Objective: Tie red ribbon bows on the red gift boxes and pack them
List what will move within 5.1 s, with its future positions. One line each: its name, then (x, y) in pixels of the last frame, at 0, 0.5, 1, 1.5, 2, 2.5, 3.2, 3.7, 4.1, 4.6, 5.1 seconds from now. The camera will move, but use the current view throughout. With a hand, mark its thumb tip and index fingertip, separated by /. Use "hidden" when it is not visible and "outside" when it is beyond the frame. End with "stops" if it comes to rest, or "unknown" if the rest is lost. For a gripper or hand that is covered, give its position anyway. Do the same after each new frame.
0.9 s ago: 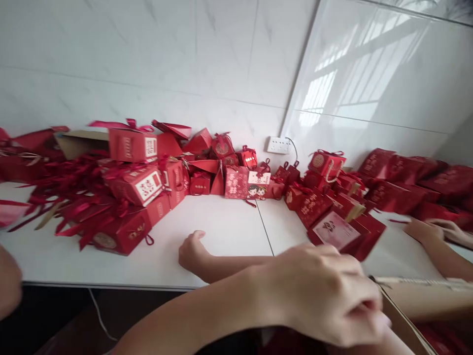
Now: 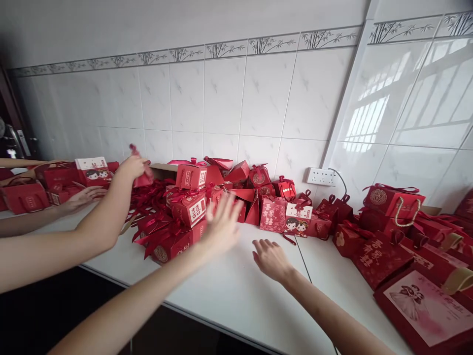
red hexagonal gift box with ribbon bow: (188, 208) (187, 205) (284, 268) (279, 255) (275, 250) (265, 255) (266, 249) (269, 246) (270, 245) stops
left hand: (237, 225)/(241, 203) (194, 204)/(166, 188) (278, 270)/(275, 228) (273, 256)/(263, 227) (257, 229)/(257, 228) (259, 226)/(260, 230) (258, 234)/(255, 238) (259, 235)/(251, 243) (259, 236)/(251, 250) (260, 235)/(257, 246) (263, 236)/(258, 237)
right hand: (250, 249)/(251, 244) (276, 248)/(273, 243) (297, 232)/(286, 240) (297, 229)/(284, 236) (303, 227)/(297, 247) (277, 239)/(286, 253) (279, 240)/(283, 253) (283, 241)/(288, 255) (271, 260)/(281, 230) (273, 258)/(281, 228) (274, 258)/(281, 228)

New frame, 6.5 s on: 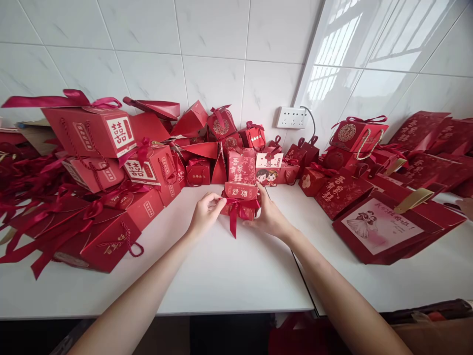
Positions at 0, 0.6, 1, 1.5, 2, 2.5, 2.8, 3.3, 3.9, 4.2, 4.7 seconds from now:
right hand: (241, 223)/(253, 181) (251, 200)/(258, 207) (253, 196)/(260, 207) (254, 195)/(261, 205) (249, 202)/(257, 202) (247, 202)/(249, 213) (247, 200)/(253, 218) (247, 205)/(254, 220) (258, 204)/(260, 207) (241, 214)/(251, 231) (232, 229)/(236, 240)

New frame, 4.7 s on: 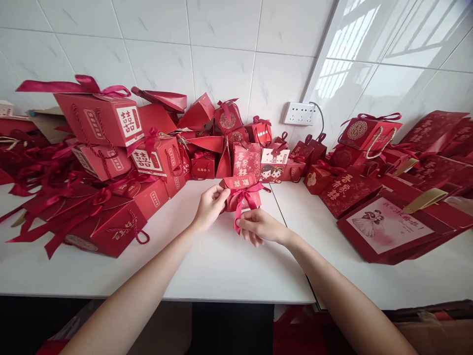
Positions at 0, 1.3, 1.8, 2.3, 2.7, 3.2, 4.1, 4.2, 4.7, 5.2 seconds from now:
left hand: (231, 190)/(222, 198) (231, 191)/(220, 201) (234, 196)/(223, 204) (230, 195)/(219, 204) (230, 194)/(220, 203) (232, 195)/(221, 203) (225, 188)/(223, 191) (227, 192)/(225, 194) (250, 223)/(250, 223) (238, 207)/(238, 209)
right hand: (236, 222)/(240, 233) (257, 189)/(265, 201) (257, 191)/(266, 205) (259, 189)/(267, 205) (260, 189)/(268, 204) (260, 187)/(269, 203) (247, 217)/(259, 175) (246, 215)/(259, 176) (246, 212)/(272, 185) (246, 211)/(271, 181)

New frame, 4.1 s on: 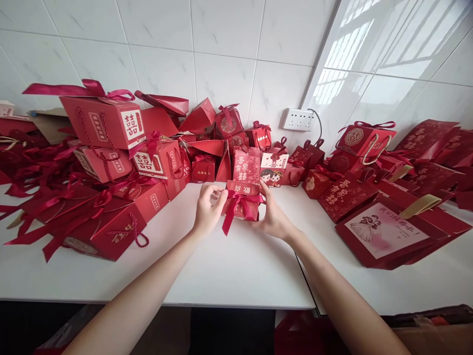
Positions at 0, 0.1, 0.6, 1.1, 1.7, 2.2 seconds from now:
left hand: (225, 191)/(224, 194) (227, 195)/(226, 197) (251, 226)/(251, 226) (239, 211)/(239, 213) (253, 225)/(257, 226) (221, 190)/(220, 194)
right hand: (247, 220)/(260, 179) (246, 219)/(259, 180) (246, 216)/(273, 189) (247, 214)/(272, 185) (249, 212)/(277, 186) (251, 213)/(275, 182)

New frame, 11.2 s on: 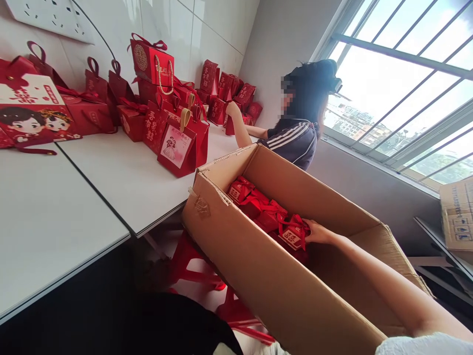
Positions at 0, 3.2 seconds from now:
right hand: (303, 240)/(296, 221) (140, 231)/(108, 229)

